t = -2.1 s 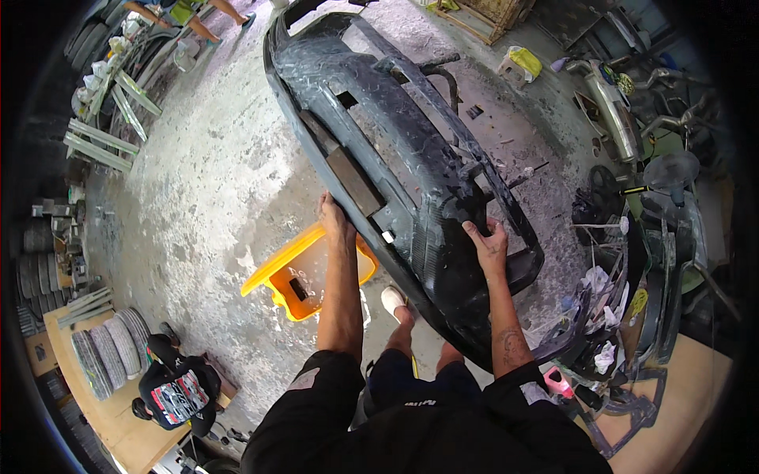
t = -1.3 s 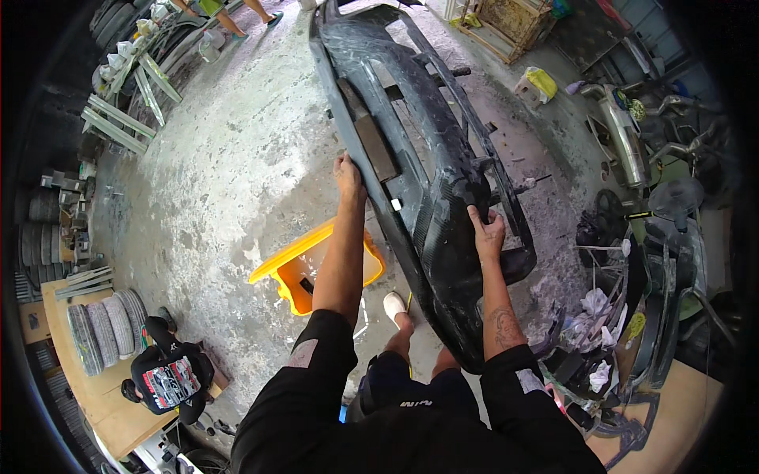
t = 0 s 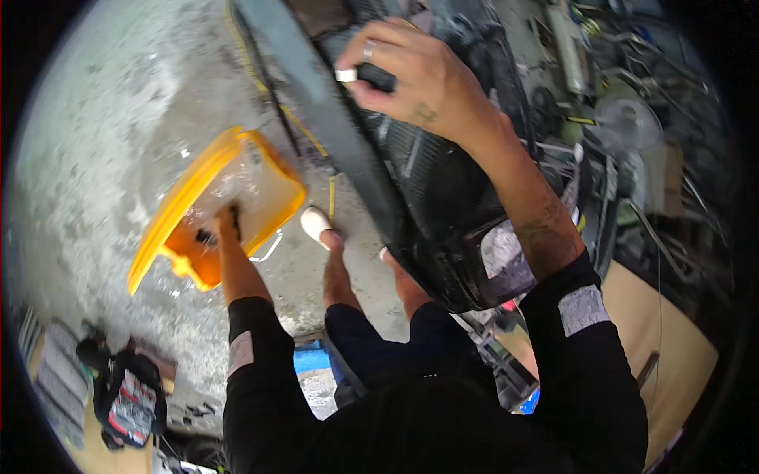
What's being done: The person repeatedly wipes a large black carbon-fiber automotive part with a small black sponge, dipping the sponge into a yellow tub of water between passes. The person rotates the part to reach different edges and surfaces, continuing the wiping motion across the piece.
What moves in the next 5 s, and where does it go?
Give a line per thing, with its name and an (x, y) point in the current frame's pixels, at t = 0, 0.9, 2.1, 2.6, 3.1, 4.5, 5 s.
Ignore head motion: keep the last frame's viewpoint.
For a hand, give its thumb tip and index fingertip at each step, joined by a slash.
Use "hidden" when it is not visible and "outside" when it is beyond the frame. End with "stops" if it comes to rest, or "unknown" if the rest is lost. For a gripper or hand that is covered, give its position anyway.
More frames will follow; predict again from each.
long dark sanding block: (235, 222) (485, 286) (320, 387) (326, 396) (318, 363) (253, 328) (242, 266)
black sandpaper sheet: (376, 77) (554, 316) hidden hidden hidden hidden hidden
small white block: (346, 76) (550, 312) hidden hidden hidden (515, 273) (535, 288)
left hand: (229, 199)/(233, 202) (495, 287)/(490, 276) (321, 384)/(316, 382) (330, 387)/(323, 388) (323, 358)/(315, 354) (257, 321)/(253, 324) (252, 256)/(247, 257)
right hand: (360, 82)/(353, 65) (474, 266)/(479, 255) (474, 292)/(477, 287) (482, 298)/(486, 288) (473, 291)/(476, 286) (448, 231)/(449, 222) (464, 243)/(467, 238)

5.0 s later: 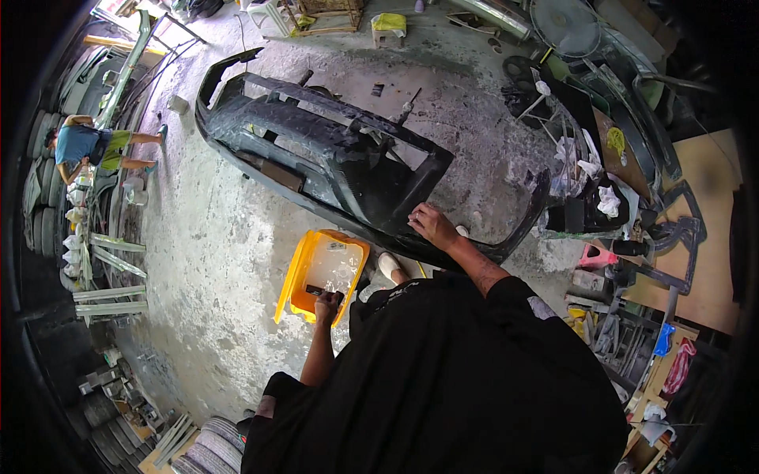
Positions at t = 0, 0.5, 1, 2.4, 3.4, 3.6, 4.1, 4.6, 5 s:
long dark sanding block: (336, 300) (328, 313) (327, 303) (378, 244) (387, 257) (387, 256) (388, 259) (386, 242) (394, 239)
black sandpaper sheet: hidden hidden hidden (389, 230) (402, 236) (402, 235) (402, 236) (396, 231) (406, 233)
small white block: (412, 218) (426, 210) (338, 199) (327, 203) stops
left hand: (339, 292)/(338, 295) (330, 305)/(328, 310) (329, 296)/(328, 299) (376, 227)/(382, 217) (387, 230)/(402, 232) (385, 228)/(402, 234) (385, 228)/(399, 232) (385, 240)/(392, 227) (406, 246)/(399, 215)
right hand: (412, 223)/(412, 220) (425, 207)/(427, 204) (339, 203)/(337, 194) (403, 250)/(400, 243) (413, 233)/(408, 213) (414, 231)/(407, 212) (413, 227)/(404, 215) (410, 233)/(403, 219) (417, 243)/(418, 225)

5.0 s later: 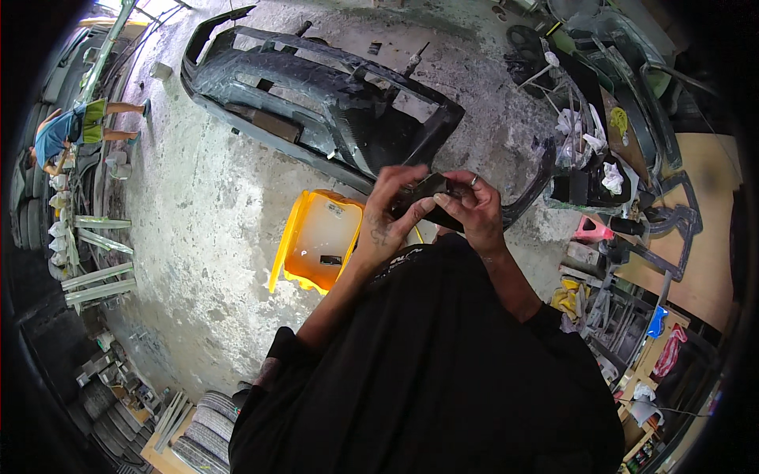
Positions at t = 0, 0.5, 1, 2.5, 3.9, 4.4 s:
long dark sanding block: (415, 193) (432, 189) (430, 184) (414, 191) (406, 198) (334, 167)
black sandpaper sheet: (429, 187) (453, 177) (450, 170) (421, 172) (433, 182) (425, 176)
left hand: (430, 201)/(422, 167) (423, 220)/(422, 181) (417, 201)/(416, 177) (412, 176)/(420, 175) (413, 197)/(422, 184) (322, 139)/(337, 139)
right hand: (441, 199)/(441, 179) (482, 177)/(479, 162) (472, 176)/(467, 160) (432, 186)/(432, 166) (450, 178)/(446, 165) (447, 175)/(446, 162)

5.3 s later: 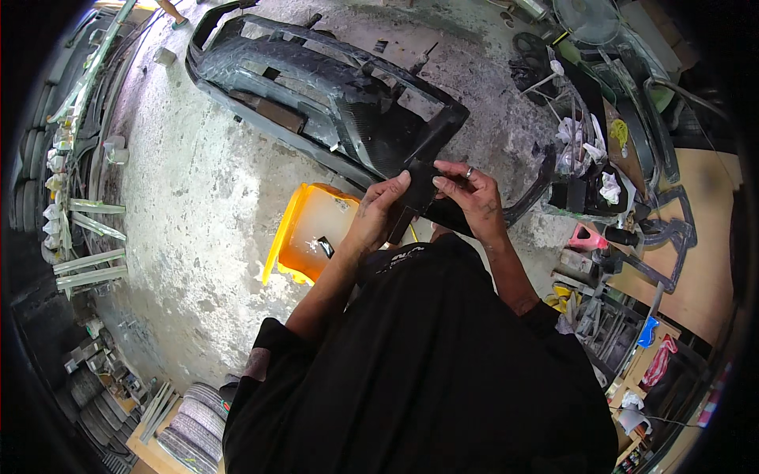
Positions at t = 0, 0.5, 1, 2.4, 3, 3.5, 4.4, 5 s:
long dark sanding block: (404, 217) (403, 223) (417, 234) (432, 198) (497, 197) (498, 225) (499, 237) (514, 231)
black sandpaper sheet: (421, 186) (420, 192) (431, 202) (446, 201) (511, 195) (508, 215) (512, 227) (523, 222)
left hand: (403, 176)/(422, 185) (404, 180)/(421, 189) (416, 195)/(438, 193) (424, 213)/(430, 186) (503, 210)/(498, 180) (502, 232)/(502, 213) (507, 250)/(503, 227) (512, 239)/(511, 227)
right hand: (438, 180)/(437, 166) (438, 187)/(433, 170) (442, 196)/(442, 161) (449, 209)/(447, 198) (531, 201)/(518, 187) (526, 213)/(510, 201) (526, 227)/(511, 217) (532, 235)/(515, 214)

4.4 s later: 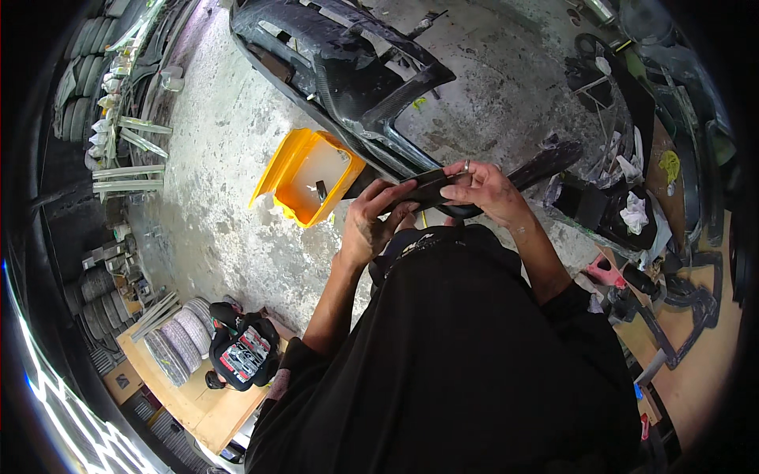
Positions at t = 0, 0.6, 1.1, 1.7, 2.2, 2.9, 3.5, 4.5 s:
black carbon-fiber car bumper: (332, 65) (332, 65) (332, 65) (348, 77) (375, 92) (381, 89) stops
long dark sanding block: (409, 194) (432, 193) (407, 184) (301, 188) (333, 189) (312, 169) (404, 170) (433, 171)
black sandpaper sheet: (429, 188) (449, 187) (424, 175) (297, 185) (332, 184) (314, 162) (400, 160) (429, 166)
left hand: (415, 212)/(413, 183) (432, 203)/(428, 188) (409, 192)/(407, 173) (310, 186)/(307, 185) (334, 183)/(333, 183) (319, 167)/(312, 162) (408, 161)/(399, 167) (432, 162)/(419, 161)
right hand: (449, 192)/(440, 180) (453, 203)/(441, 176) (415, 190)/(412, 170) (386, 70)/(387, 52) (370, 52)/(368, 36) stops

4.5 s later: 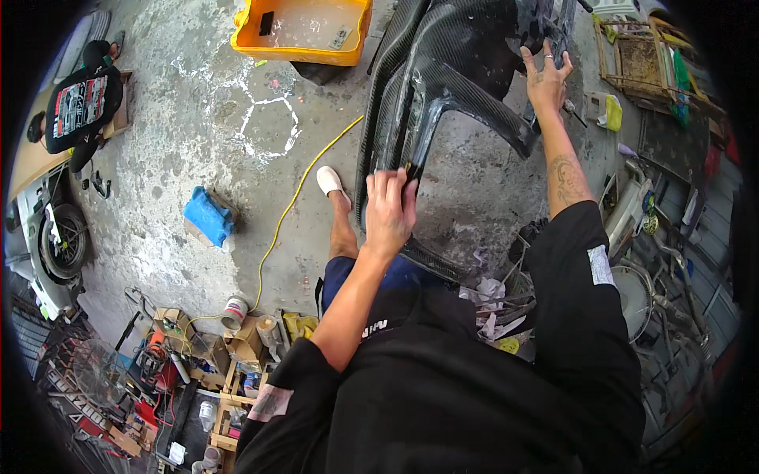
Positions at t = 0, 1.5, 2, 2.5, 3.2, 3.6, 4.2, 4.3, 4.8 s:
black carbon-fiber car bumper: (457, 59) (451, 69) (450, 77) (445, 79) stops
long dark sanding block: (407, 181) (413, 130) (402, 179) (418, 130) (423, 117) (414, 150) (414, 156) (427, 116) (407, 174)
black sandpaper sheet: (410, 173) (416, 123) (407, 171) (422, 124) (429, 111) (419, 144) (419, 150) (433, 111) (412, 167)
left hand: (417, 174)/(411, 158) (422, 147)/(421, 134) (413, 169)/(410, 159) (422, 146)/(417, 136) (422, 138)/(419, 125) (421, 155)/(415, 146) (419, 156)/(412, 147) (426, 134)/(421, 123) (416, 168)/(411, 161)
right hand: (521, 49)/(547, 40) (524, 48)/(565, 45) stops

